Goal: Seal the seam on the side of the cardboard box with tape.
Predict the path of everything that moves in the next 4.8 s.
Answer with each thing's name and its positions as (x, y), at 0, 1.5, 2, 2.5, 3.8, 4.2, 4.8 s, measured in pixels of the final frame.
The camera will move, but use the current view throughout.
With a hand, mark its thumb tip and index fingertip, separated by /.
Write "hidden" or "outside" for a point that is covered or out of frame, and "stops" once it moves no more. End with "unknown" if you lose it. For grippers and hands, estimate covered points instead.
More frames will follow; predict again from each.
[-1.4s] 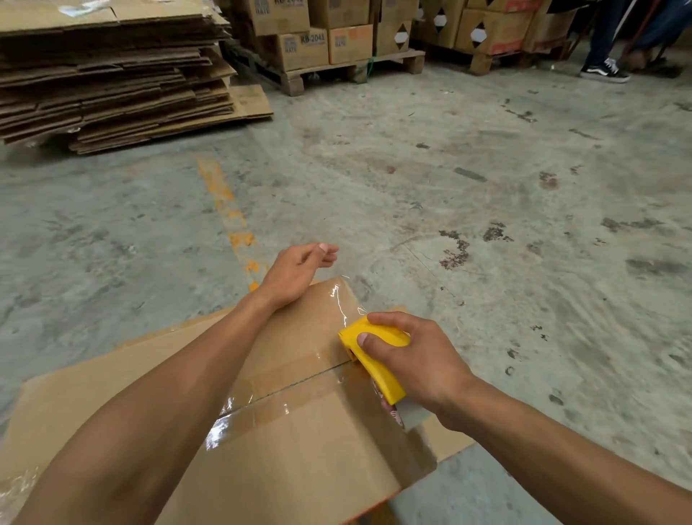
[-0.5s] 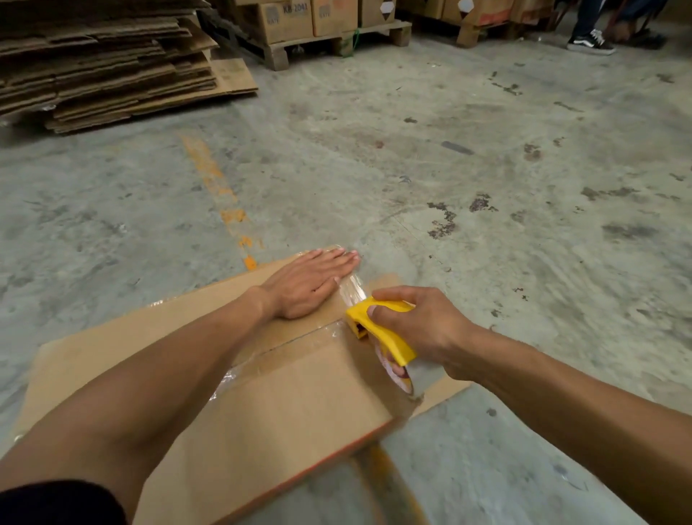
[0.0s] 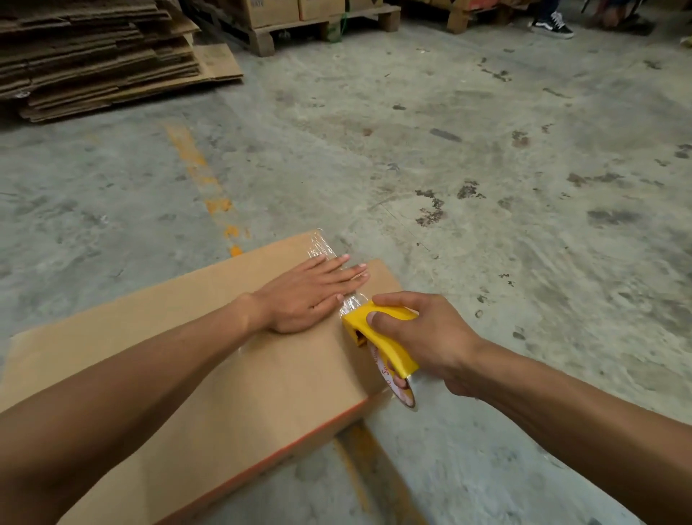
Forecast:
yellow tape dispenser: (384, 344) (415, 378) (417, 369) (424, 363) (463, 330) (460, 322) (420, 297)
left hand: (342, 293)/(365, 270) (330, 274)/(340, 245) (351, 299)/(354, 262) (352, 302)/(354, 262) (389, 322)/(374, 322) (382, 313)/(388, 299) (337, 258)/(335, 259)
right hand: (366, 310)/(367, 297) (393, 346)/(392, 335) (396, 331)/(394, 346) (403, 325)/(424, 348) (427, 302)/(440, 301) (423, 293)/(436, 293) (392, 266)/(397, 258)

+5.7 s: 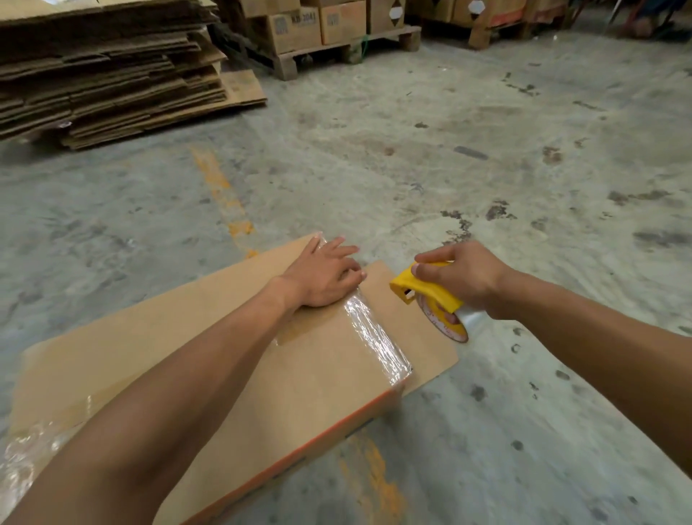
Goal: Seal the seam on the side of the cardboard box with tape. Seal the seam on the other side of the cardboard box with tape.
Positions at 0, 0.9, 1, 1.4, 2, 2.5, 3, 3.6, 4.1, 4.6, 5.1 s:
brown cardboard box with orange stripe: (216, 379) (249, 393) (271, 391) (363, 366) (371, 400) stops
yellow tape dispenser: (432, 298) (265, 322) (270, 316) (286, 300) (433, 275) (460, 263) (468, 274) (466, 303) (381, 376) (325, 400) (327, 398)
left hand: (362, 272)/(358, 275) (146, 429)/(161, 376) (173, 423)/(182, 368) (358, 372)/(338, 330) (311, 264)/(345, 309) (391, 274)/(388, 305) (394, 298)/(390, 296) (364, 320)/(367, 324) (264, 292)/(268, 297) stops
right hand: (409, 267)/(412, 262) (235, 295)/(236, 283) (240, 288)/(240, 275) (254, 269)/(250, 255) (440, 216)/(383, 214) (452, 207)/(403, 212) (469, 219)/(413, 223) (468, 262)/(408, 256) (357, 348)/(340, 323) (300, 367)/(295, 346) (298, 369)/(294, 345)

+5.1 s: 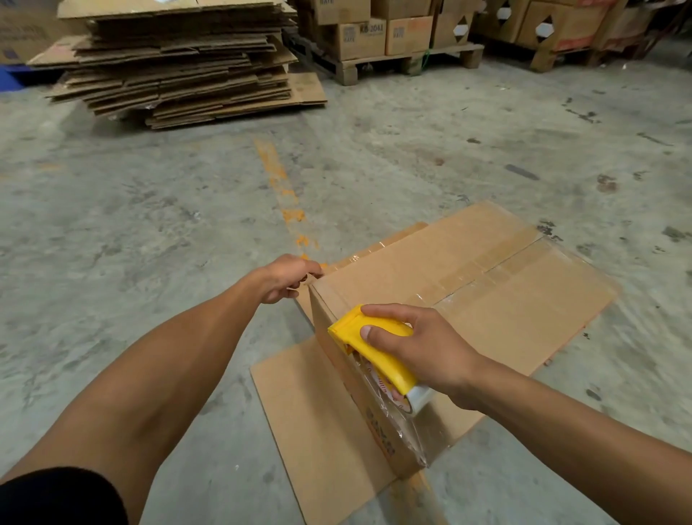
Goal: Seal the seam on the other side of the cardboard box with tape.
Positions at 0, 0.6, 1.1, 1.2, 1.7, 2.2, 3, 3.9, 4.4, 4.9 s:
brown cardboard box with orange stripe: (454, 314) (454, 314) (454, 314) (454, 314) (454, 314) (454, 314) (454, 314) (454, 314) (444, 323) (389, 313)
yellow tape dispenser: (381, 355) (378, 359) (380, 360) (380, 360) (380, 363) (412, 417) (389, 362) outside (373, 492) (343, 496)
left hand: (322, 272)/(321, 278) (317, 264)/(312, 267) (321, 285)/(332, 275) (321, 278)/(331, 270) (324, 287)/(332, 266) (331, 304)/(351, 282) (359, 290)/(375, 273) (407, 356)/(415, 303) (352, 363)/(373, 325) (249, 333)/(260, 302)
right hand: (360, 326)/(356, 308) (361, 325)/(357, 307) (361, 323)/(358, 306) (360, 323)/(357, 308) (364, 323)/(361, 308) (387, 362)/(385, 351) (373, 316)/(376, 304) (393, 490)/(400, 509) outside/(343, 453) outside/(319, 500)

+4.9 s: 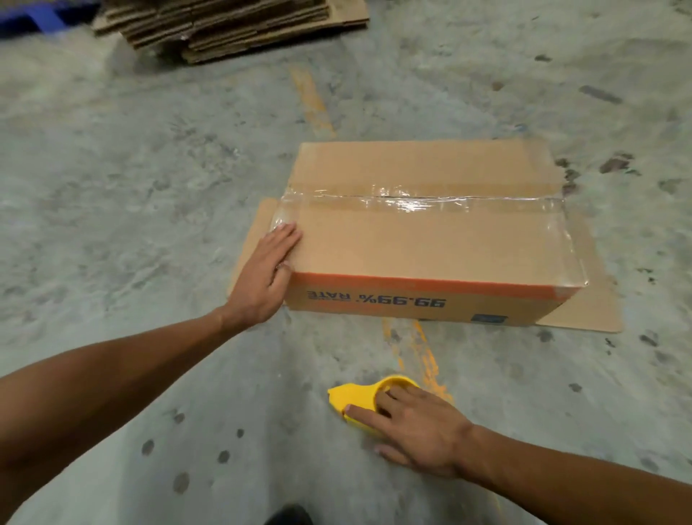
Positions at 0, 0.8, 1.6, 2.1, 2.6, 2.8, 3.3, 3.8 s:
brown cardboard box with orange stripe: (427, 225) (416, 205) (313, 244) (277, 143) (271, 160) (288, 178) (287, 173) (243, 96)
yellow tape dispenser: (373, 401) (362, 383) (362, 383) (362, 383) (362, 383) (362, 383) hidden hidden
left hand: (287, 257)/(296, 229) (295, 225)/(277, 201) (219, 241)/(190, 224) (174, 179)/(107, 139) (157, 199)/(130, 187) (135, 157)/(134, 162) (177, 173)/(167, 160) (182, 225)/(132, 188)
right hand: (379, 443)/(351, 406) (506, 214)/(533, 190) (420, 197)/(452, 174) (420, 116)/(469, 62) (461, 132)/(447, 124) (464, 103)/(441, 128) (415, 125)/(427, 103) (405, 176)/(442, 124)

